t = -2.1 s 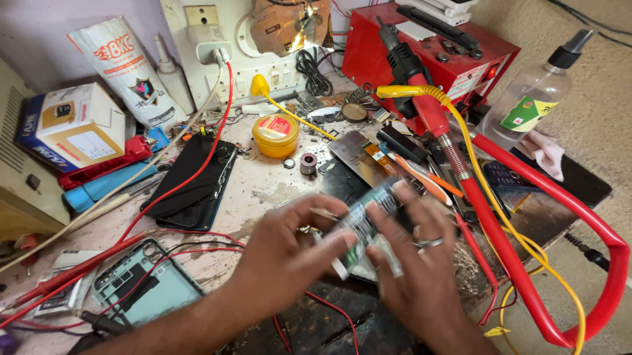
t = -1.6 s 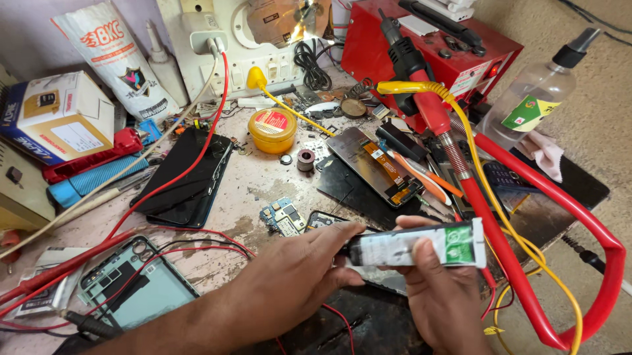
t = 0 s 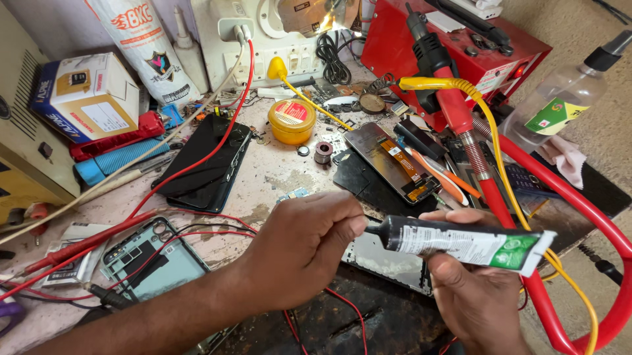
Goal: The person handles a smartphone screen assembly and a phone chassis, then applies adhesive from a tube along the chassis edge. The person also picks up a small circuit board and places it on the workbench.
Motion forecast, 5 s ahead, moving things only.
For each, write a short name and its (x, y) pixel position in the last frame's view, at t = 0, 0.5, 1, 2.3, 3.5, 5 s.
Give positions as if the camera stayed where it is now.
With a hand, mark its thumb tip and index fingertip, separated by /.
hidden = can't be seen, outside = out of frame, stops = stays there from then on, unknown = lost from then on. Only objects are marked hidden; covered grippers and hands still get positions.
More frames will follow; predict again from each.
white and green adhesive tube: (462, 244) (450, 280) (451, 237) (412, 214) (404, 227) (407, 223)
black phone chassis with silver plate: (383, 256) (383, 256) (383, 256) (383, 256) (366, 241) (366, 241)
left hand: (360, 219)/(353, 222) (349, 203)/(336, 215) (336, 182)/(314, 200) (318, 269)/(329, 172) (322, 257)/(311, 140) (322, 257)/(312, 140)
right hand: (439, 260)/(456, 215) (416, 280)/(444, 256) (481, 246)/(455, 221) (394, 220)/(393, 197) (386, 234)/(386, 210) (391, 224)/(391, 203)

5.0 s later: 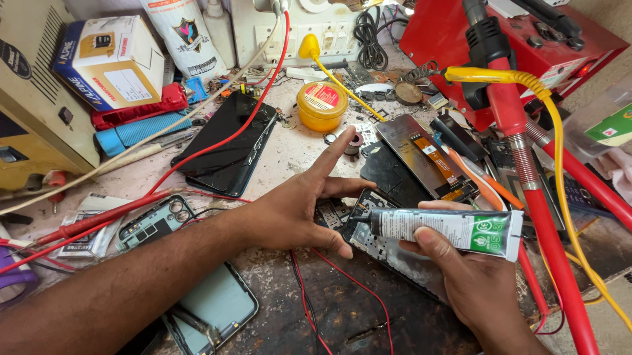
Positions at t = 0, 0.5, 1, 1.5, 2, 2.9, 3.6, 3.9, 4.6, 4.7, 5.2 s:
white and green adhesive tube: (444, 230) (449, 225) (450, 225) (451, 224) (454, 221) (450, 197) (453, 199) (457, 197) stops
right hand: (426, 230)/(428, 206) (431, 227)/(433, 204) (432, 226)/(435, 203) (434, 225)/(442, 199) (436, 222)/(442, 198) (436, 199)/(434, 180) (437, 200)/(439, 179) stops

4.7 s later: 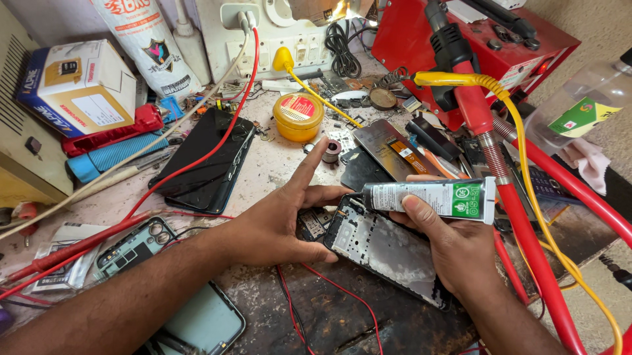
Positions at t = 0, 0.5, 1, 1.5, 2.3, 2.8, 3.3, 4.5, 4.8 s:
white and green adhesive tube: (429, 199) (430, 200) (426, 201) (430, 201) (434, 202) (432, 202) (434, 205) (456, 229) (463, 235)
right hand: (413, 201)/(413, 182) (412, 202)/(413, 181) (410, 203)/(410, 182) (414, 203)/(416, 180) (415, 203)/(420, 181) (414, 204)/(416, 183) (413, 207)/(418, 184) (431, 229)/(437, 206) (437, 234)/(446, 212)

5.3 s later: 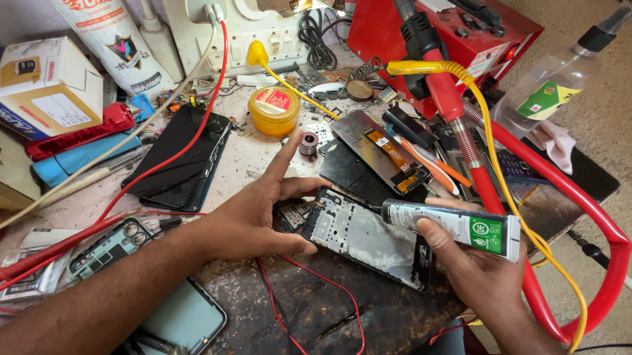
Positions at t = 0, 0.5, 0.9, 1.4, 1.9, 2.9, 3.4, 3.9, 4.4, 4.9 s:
white and green adhesive tube: (450, 226) (471, 237) (483, 243) (501, 250) (516, 257) (517, 258) (526, 261) (525, 262) (529, 269) (530, 271)
right hand: (427, 225)/(433, 204) (445, 236)/(452, 214) (460, 241)/(466, 219) (476, 248)/(482, 227) (493, 254)/(496, 236) (492, 255)/(496, 236) (497, 260)/(502, 241) (497, 260)/(502, 241) (501, 266)/(508, 248) (503, 269)/(510, 251)

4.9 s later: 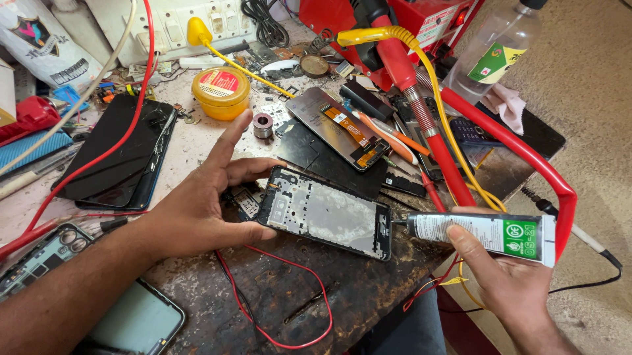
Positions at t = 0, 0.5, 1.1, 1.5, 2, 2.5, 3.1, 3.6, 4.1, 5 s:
white and green adhesive tube: (481, 233) (481, 238) (481, 244) (482, 245) (482, 250) (482, 249) (484, 259) (483, 256) (485, 264) (485, 268)
right hand: (457, 233)/(463, 215) (457, 238)/(463, 220) (458, 245)/(463, 226) (458, 244)/(465, 226) (458, 251)/(463, 231) (458, 249)/(463, 230) (460, 259)/(465, 238) (459, 256)/(465, 235) (460, 264)/(466, 243) (460, 268)/(466, 247)

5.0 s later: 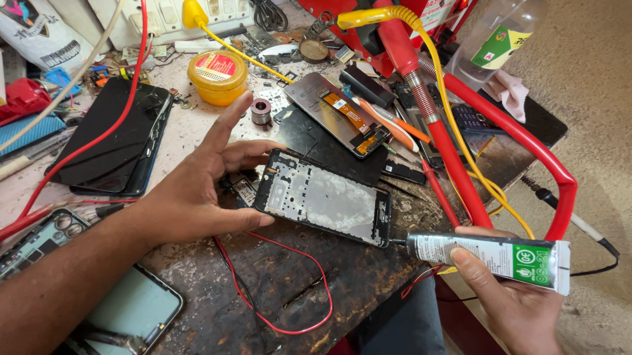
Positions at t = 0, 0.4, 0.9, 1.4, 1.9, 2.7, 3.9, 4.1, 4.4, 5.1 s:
white and green adhesive tube: (487, 256) (486, 261) (488, 260) (487, 263) (478, 253) (343, 188) (352, 195) (354, 197) (357, 198) (373, 203)
black phone chassis with silver plate: (324, 198) (324, 198) (325, 198) (325, 197) (331, 201) (311, 203) stops
right hand: (461, 256)/(468, 235) (459, 260)/(465, 240) (462, 259)/(469, 237) (460, 263)/(467, 241) (451, 252)/(457, 227) (325, 193)/(327, 169) (330, 201)/(331, 177) (333, 203)/(334, 179) (337, 205)/(338, 182) (352, 209)/(353, 187)

